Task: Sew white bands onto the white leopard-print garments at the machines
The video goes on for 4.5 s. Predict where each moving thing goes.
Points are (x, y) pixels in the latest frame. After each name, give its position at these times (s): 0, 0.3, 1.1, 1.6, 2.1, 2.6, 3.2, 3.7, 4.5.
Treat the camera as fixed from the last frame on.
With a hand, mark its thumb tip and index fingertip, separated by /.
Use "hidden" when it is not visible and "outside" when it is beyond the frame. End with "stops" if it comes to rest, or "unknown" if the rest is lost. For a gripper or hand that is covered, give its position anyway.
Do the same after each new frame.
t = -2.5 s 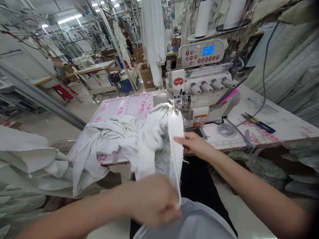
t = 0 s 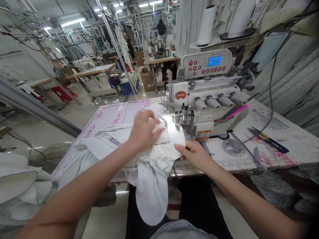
white leopard-print garment with white band: (142, 153) (137, 153) (145, 183) (143, 180) (143, 166) (144, 149) (138, 150) (147, 173) (145, 162)
left hand: (164, 128)/(158, 123) (174, 184)/(160, 189) outside (150, 167)/(152, 171) (145, 146)/(144, 154) (147, 117)/(147, 122) (172, 171)/(169, 174) outside (148, 144)/(147, 152)
right hand: (175, 147)/(181, 156) (175, 147)/(181, 155) outside outside (179, 202)/(184, 218) (177, 162)/(179, 170) (179, 150)/(183, 157) (180, 238)/outside (180, 209)/(184, 221)

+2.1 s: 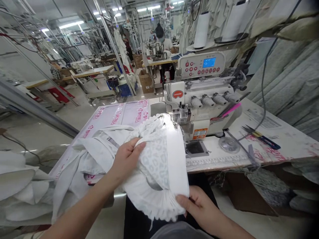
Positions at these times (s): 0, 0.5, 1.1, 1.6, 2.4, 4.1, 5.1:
white leopard-print garment with white band: (142, 163) (142, 146) (137, 147) (146, 169) (143, 159) (136, 146) (140, 141)
left hand: (144, 143)/(143, 150) (145, 115)/(146, 120) (170, 167)/(167, 170) outside (147, 141)/(146, 149) (171, 171)/(165, 166) (169, 158)/(164, 168)
right hand: (177, 196)/(181, 212) (175, 158)/(177, 167) (176, 146)/(180, 154) (178, 229)/outside (177, 202)/(181, 215) (173, 150)/(178, 159) (181, 143)/(184, 156)

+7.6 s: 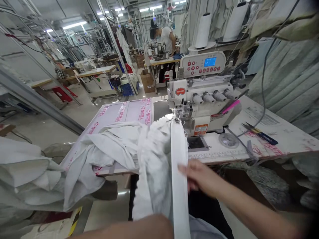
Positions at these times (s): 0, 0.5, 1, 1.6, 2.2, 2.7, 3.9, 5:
white leopard-print garment with white band: (147, 159) (152, 173) (145, 154) (145, 157) (145, 142) (145, 136) (143, 155) (146, 133)
left hand: outside (137, 161)/(141, 145) unknown
right hand: (179, 166)/(181, 180) (198, 227)/outside (173, 204)/(183, 215) (177, 199)/(188, 208) (177, 163)/(181, 174) (177, 143)/(176, 150) (177, 190)/(182, 210) (177, 144)/(175, 152)

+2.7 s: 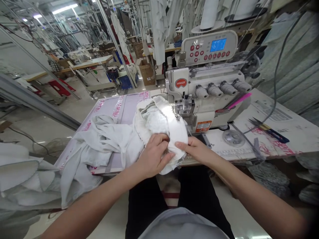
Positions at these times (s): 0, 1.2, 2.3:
white leopard-print garment with white band: (140, 136) (138, 159) (141, 133)
left hand: (174, 155)/(170, 153) (140, 139)/(141, 146) (165, 147)/(174, 130)
right hand: (176, 144)/(174, 151) (175, 198)/(180, 218) (176, 146)/(173, 154)

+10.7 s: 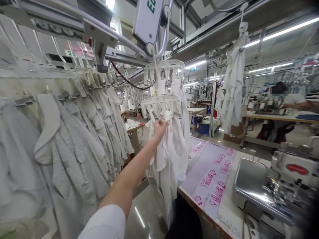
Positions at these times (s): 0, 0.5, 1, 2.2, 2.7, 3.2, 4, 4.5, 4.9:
white leopard-print garment with white band: (172, 149) (158, 160) (179, 146) (209, 191) outside (206, 167) (200, 166) (202, 166) (219, 181)
left hand: (169, 124)/(168, 121) (161, 120)/(159, 124) (194, 114)/(192, 112) unknown

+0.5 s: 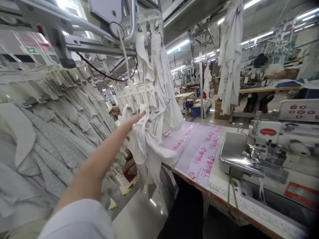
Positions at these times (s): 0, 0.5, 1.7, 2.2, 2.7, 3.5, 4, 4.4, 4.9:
white leopard-print garment with white band: (150, 149) (163, 133) (198, 167) (255, 230) (194, 147) (189, 147) (191, 147) (207, 156) (216, 155)
left hand: (146, 110)/(146, 115) (171, 98)/(171, 97) unknown

